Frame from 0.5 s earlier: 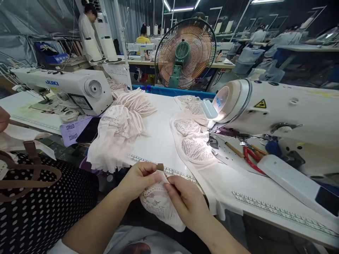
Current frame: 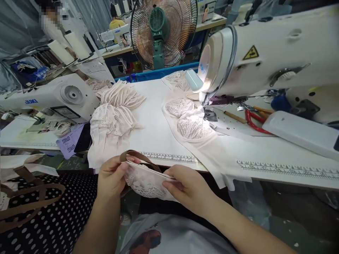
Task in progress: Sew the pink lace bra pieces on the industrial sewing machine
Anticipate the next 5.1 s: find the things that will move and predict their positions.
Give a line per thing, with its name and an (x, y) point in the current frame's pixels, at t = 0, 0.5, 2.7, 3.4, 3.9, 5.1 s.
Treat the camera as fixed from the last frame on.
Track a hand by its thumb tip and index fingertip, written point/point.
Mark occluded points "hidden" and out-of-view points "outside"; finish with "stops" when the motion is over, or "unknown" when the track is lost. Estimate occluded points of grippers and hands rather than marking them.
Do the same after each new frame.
pink lace bra with brown strap: (148, 181) (152, 182) (149, 181) (151, 189) (153, 161) (160, 149)
left hand: (128, 163)/(132, 160) (126, 162)/(128, 160) (53, 184)/(57, 178) (44, 170)/(65, 161) (57, 148)/(62, 140) (137, 168)/(135, 165)
right hand: (166, 183)/(163, 181) (167, 182)/(161, 179) (173, 182)/(169, 183) (171, 186)/(171, 187) (180, 145)/(177, 145) (174, 167)/(169, 166)

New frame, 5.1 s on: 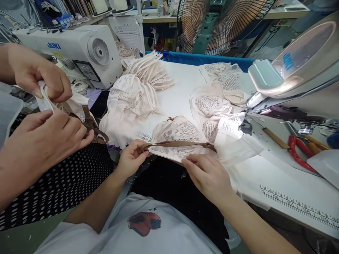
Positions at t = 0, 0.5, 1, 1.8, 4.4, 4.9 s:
left hand: (150, 152)/(149, 149) (149, 149)/(148, 146) (147, 147)/(149, 143) (164, 157)/(156, 157) unknown
right hand: (189, 164)/(184, 161) (183, 159)/(182, 157) (185, 158)/(182, 161) (191, 158)/(193, 165) unknown

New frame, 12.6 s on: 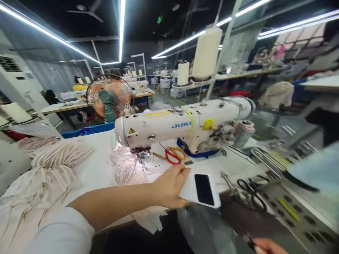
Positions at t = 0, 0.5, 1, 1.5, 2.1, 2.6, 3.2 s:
white power bank with black display: (199, 188) (163, 197) (162, 202) (163, 205) (157, 201) (155, 215) (161, 241)
black USB cable: (251, 243) (188, 224) (188, 227) (192, 228) (188, 216) (185, 227) (188, 244)
left hand: (186, 201)/(192, 171) (154, 204)/(165, 183) (149, 202)/(166, 190) (147, 206)/(168, 193) (141, 209)/(161, 189) (138, 230)/(164, 204) outside/(170, 225)
right hand: (245, 215)/(243, 213) (192, 227)/(197, 241) (193, 233)/(201, 246) (193, 229)/(203, 245) (201, 227)/(183, 215) (202, 239)/(182, 224) outside/(182, 248)

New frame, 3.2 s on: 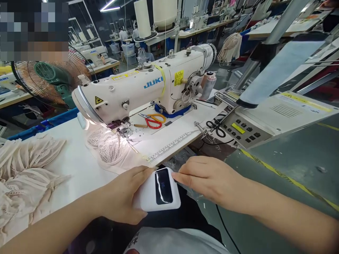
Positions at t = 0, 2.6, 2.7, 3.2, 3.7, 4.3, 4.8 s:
pink lace bra piece: (111, 148) (106, 154) (110, 155) (105, 150) (105, 146) (104, 141) (104, 139)
white power bank with black display: (158, 190) (200, 114) stops
left hand: (140, 210)/(161, 174) (121, 159)/(120, 146) (121, 158)/(118, 144) (119, 169)/(116, 146) (117, 162)/(114, 141) (112, 155)/(113, 137) (111, 149)/(112, 134)
right hand: (187, 183)/(173, 183) (165, 180)/(158, 178) (143, 164)/(136, 163) (132, 160)/(127, 156) (130, 157)/(126, 151) (128, 155)/(124, 147) (127, 155)/(124, 146)

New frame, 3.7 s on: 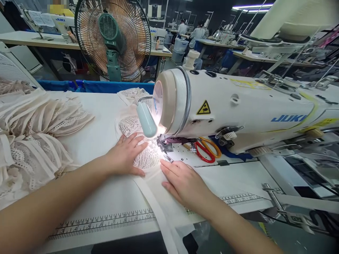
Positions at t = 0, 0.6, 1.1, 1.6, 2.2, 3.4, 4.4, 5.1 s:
pink lace bra piece: (146, 155) (145, 146) (146, 143) (151, 143) (152, 141) (148, 138) (142, 117) (135, 107)
left hand: (144, 176)/(147, 144) (141, 163)/(148, 138) (143, 154)/(149, 133) (146, 153)/(147, 140) (153, 187)/(158, 162) (159, 178)/(155, 179) (153, 161)/(158, 156) (143, 133)/(143, 126)
right hand: (166, 181)/(161, 168) (162, 175)/(158, 159) (161, 174)/(158, 158) (171, 180)/(164, 171) (181, 193)/(174, 187) (171, 178)/(165, 168) (167, 173)/(163, 161) (167, 174)/(163, 162)

